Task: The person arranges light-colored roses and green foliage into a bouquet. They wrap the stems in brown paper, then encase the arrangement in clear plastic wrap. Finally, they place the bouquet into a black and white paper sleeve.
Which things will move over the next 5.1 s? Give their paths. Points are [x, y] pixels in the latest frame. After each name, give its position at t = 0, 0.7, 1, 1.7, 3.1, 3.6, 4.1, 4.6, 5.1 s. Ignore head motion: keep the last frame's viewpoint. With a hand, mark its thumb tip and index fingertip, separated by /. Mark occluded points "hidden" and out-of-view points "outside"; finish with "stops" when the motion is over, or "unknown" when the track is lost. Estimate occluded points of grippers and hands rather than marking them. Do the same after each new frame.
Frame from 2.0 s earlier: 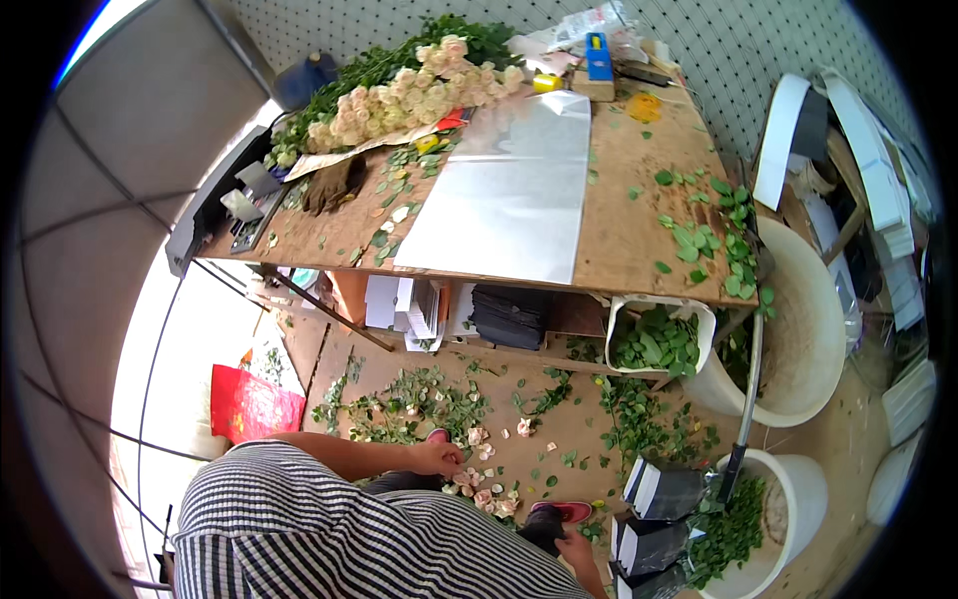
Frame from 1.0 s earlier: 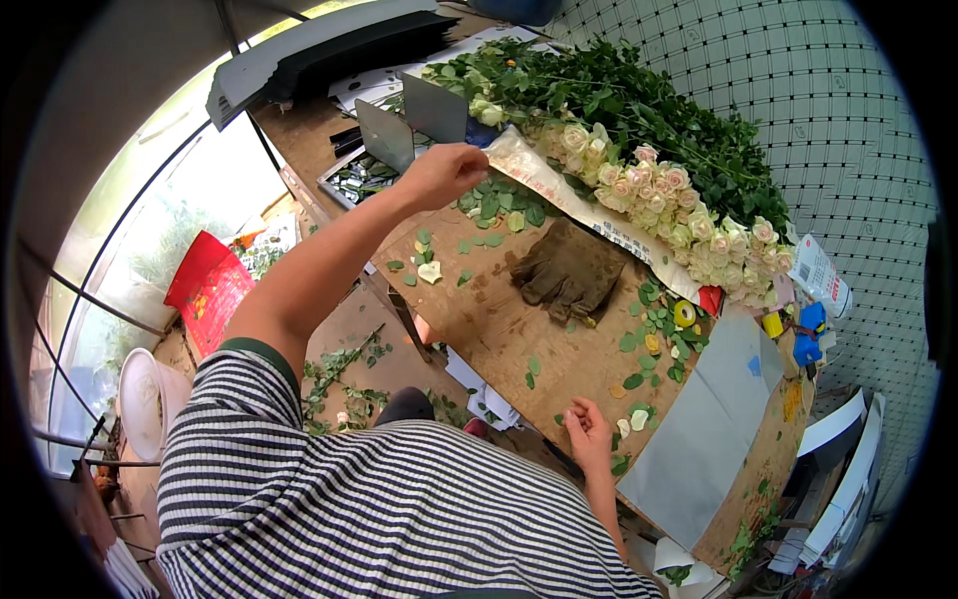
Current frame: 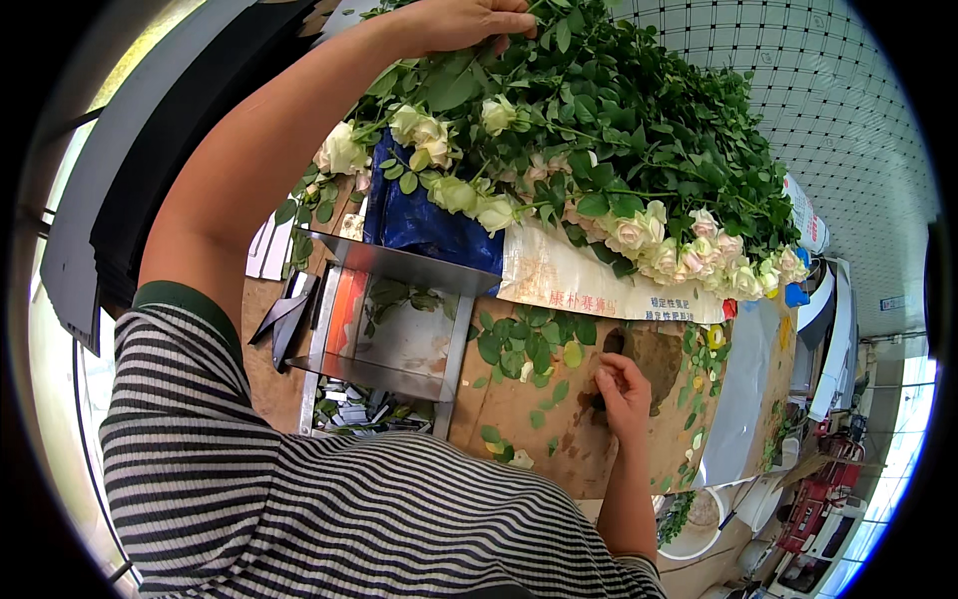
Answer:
small bunch of greenish-white roses: [442, 67] [489, 92] [551, 97] [334, 98] [396, 61] [366, 96] [338, 60] [247, 86] [267, 121]
single white rose: [546, 157] [605, 207] [611, 119] hidden hidden hidden hidden hidden hidden
left hand: [536, 27]/[532, 44] [635, 54]/[624, 75] [608, 18]/[613, 35] [348, 6]/[343, 22] [420, 39]/[425, 40] [373, 62]/[399, 65] [335, 34]/[364, 25] [229, 96]/[242, 88] [231, 128]/[212, 105]
right hand: [601, 370]/[603, 353] [619, 193]/[618, 176] [603, 126]/[603, 89] [410, 46]/[422, 52] [452, 164]/[458, 143] [529, 93]/[540, 87] [523, 111]/[492, 115] [408, 55]/[411, 65] [722, 326]/[718, 301]

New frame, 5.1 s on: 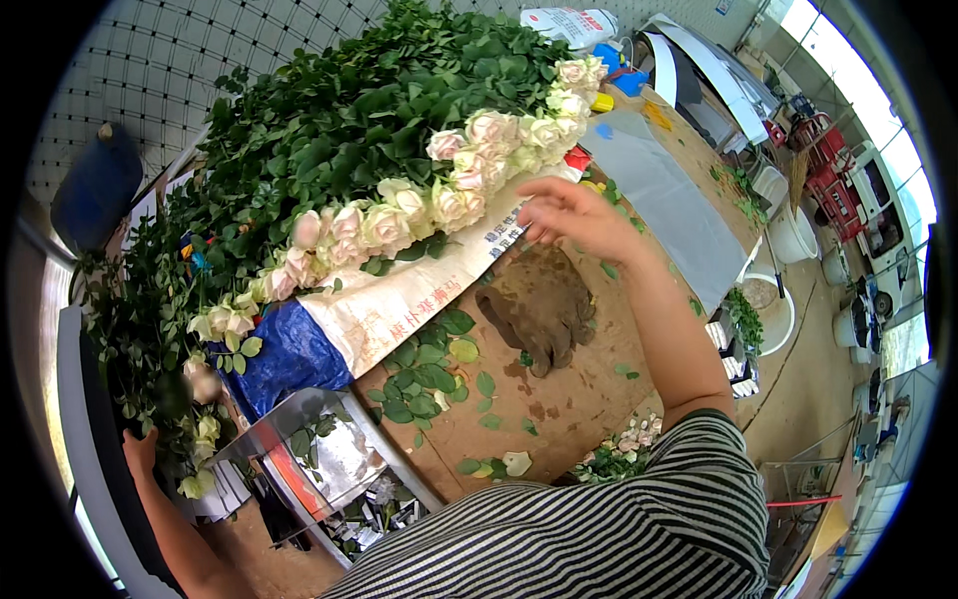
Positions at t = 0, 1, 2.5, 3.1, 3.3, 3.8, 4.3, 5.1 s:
large bunch of pale pink roses: [442, 112] [474, 94] [353, 113] [327, 135] [361, 125] [349, 143] [313, 153] [307, 156]
left hand: [148, 425]/[125, 421] [482, 44]/[425, 65] [297, 200]/[293, 196] [221, 102]/[208, 105] [355, 57]/[333, 54] [295, 133]/[283, 148] [291, 153]/[284, 157] [218, 548]/[209, 547]
right hand: [527, 212]/[509, 193] [565, 54]/[559, 61] [503, 22]/[489, 17] [392, 102]/[387, 89] [429, 125]/[421, 109] [489, 73]/[478, 83] [332, 47]/[332, 42] [592, 140]/[572, 129]

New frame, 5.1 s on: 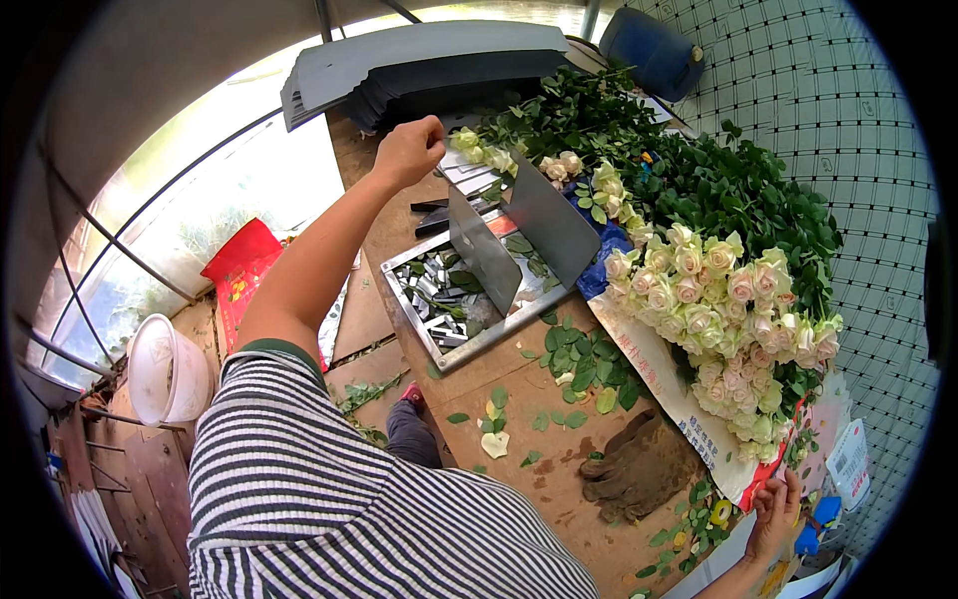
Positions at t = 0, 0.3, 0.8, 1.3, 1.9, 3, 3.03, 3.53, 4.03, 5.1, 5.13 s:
black corrugated paper sheet: [457, 72] [467, 69] [465, 29] [501, 155] [542, 233] [538, 271] [539, 263] [531, 214] [526, 236] stops
long white cardboard sheet: [419, 45] [419, 45] [419, 45] [419, 45] [419, 45] [410, 52] [416, 54] [435, 46] [483, 13] [645, 214] [651, 217]
left hand: [440, 146]/[439, 138] [421, 106]/[420, 90] [392, 6]/[396, 1] [363, 155]/[449, 74] [500, 257]/[520, 264] [341, 114]/[357, 72] [342, 112]/[357, 71] [324, 61]/[350, 26] [437, 40]/[476, 1] [478, 221]/[503, 238] [477, 225]/[502, 239]
right hand: [783, 483]/[788, 467] [748, 422]/[757, 401] [622, 294]/[646, 269] [588, 200]/[595, 177] [548, 329]/[542, 330] [568, 411]/[584, 390] [567, 408]/[582, 384] [590, 368]/[611, 353] [648, 63]/[690, 56] [532, 282]/[520, 307] [524, 279]/[513, 304]

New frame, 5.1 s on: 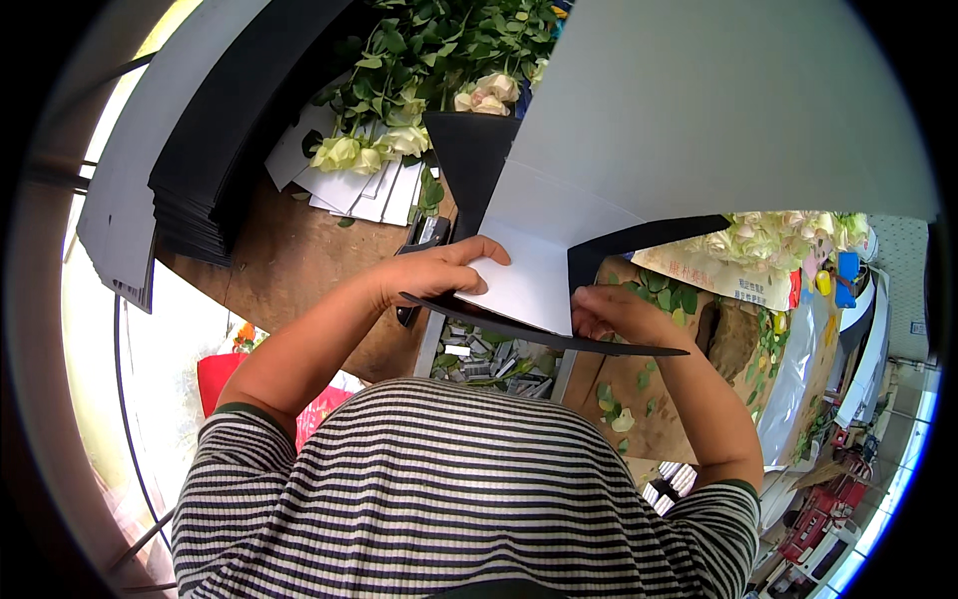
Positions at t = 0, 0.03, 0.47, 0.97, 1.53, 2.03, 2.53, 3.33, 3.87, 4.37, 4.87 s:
long white cardboard sheet: [659, 142] [668, 145] [630, 156] [604, 149] [546, 55] [566, 56] [627, 152] [589, 128] [599, 159] stops
single pale pink rose: hidden hidden hidden hidden hidden hidden [884, 431] [593, 329] [617, 351] [624, 350] [593, 315]
left hand: [481, 289]/[509, 269] [481, 291]/[507, 269] [473, 333]/[479, 309] [462, 332]/[442, 302] [517, 284]/[530, 235] [527, 283]/[537, 238] [518, 277]/[524, 240] [467, 347]/[469, 333] [463, 349]/[464, 334] [457, 343]/[473, 330] [477, 305]/[497, 287]
right hand: [572, 291]/[566, 310] [563, 296]/[556, 312] [519, 314]/[516, 309] [494, 346]/[495, 285] [695, 214]/[682, 196] unknown

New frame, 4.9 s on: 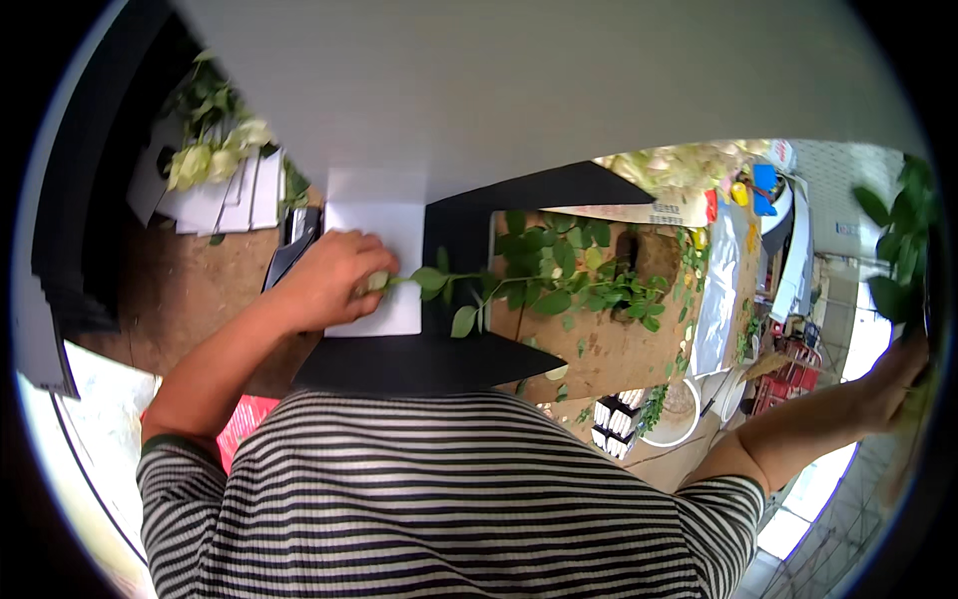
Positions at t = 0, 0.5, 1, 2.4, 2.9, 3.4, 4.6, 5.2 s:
single pale pink rose: [501, 282] [456, 265] [449, 265] [535, 280] [532, 292] [484, 299] hidden hidden
single pale pink rose: [910, 285] [469, 314] [456, 322] [513, 302] [518, 315] [490, 316] [444, 322] [442, 317]
pair of pale pink roses: hidden hidden hidden [734, 92] hidden [859, 292] [454, 252] [450, 263]
left hand: [373, 295]/[389, 272] [382, 306]/[384, 289] [367, 333]/[372, 307] [365, 343]/[364, 296] [366, 342]/[367, 296] [373, 339]/[377, 292] [366, 331]/[370, 291] [375, 334]/[370, 275]

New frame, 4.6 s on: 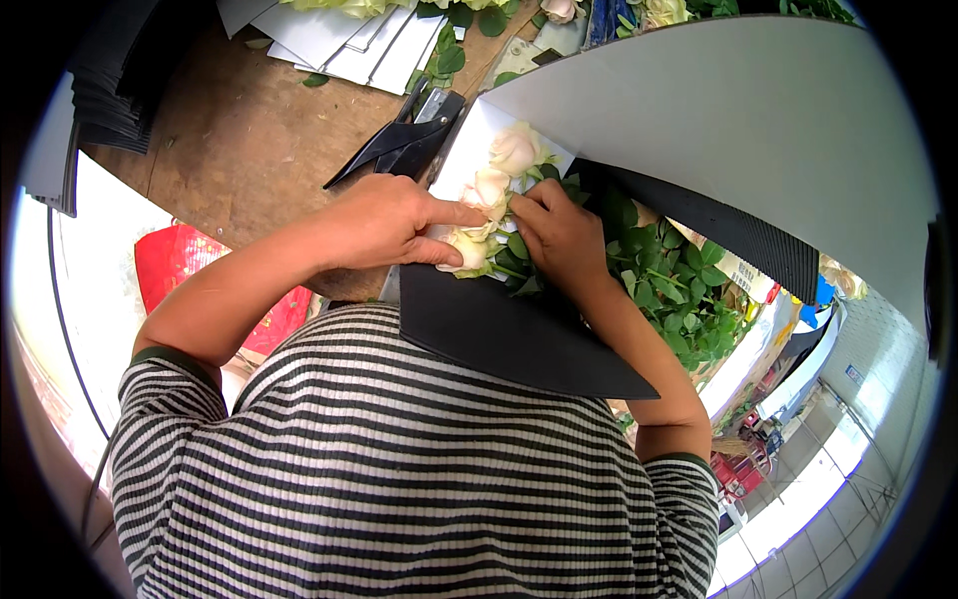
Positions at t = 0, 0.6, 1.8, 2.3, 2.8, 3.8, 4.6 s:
long white cardboard sheet: [718, 120] [718, 120] [718, 120] [718, 120] [718, 120] [697, 265] [623, 484]
single pale pink rose: [546, 285] [541, 276] [587, 290] [586, 288] [569, 286] hidden hidden
pair of pale pink roses: [584, 217] [574, 226] [635, 267] [617, 257] [590, 238] hidden hidden
single pale pink rose: hidden hidden [847, 222] [878, 433] [624, 197] hidden hidden
left hand: [457, 256]/[478, 213] [461, 262]/[482, 195] [442, 267]/[478, 191] [453, 266]/[485, 199] [467, 267]/[488, 200] [481, 251]/[504, 192] [475, 263]/[502, 248]
right hand: [523, 214]/[515, 205] [532, 189]/[530, 172] [848, 250]/[848, 219] [883, 432]/[908, 424] [609, 199]/[595, 169] [701, 315]/[723, 271] [547, 320]/[520, 300]

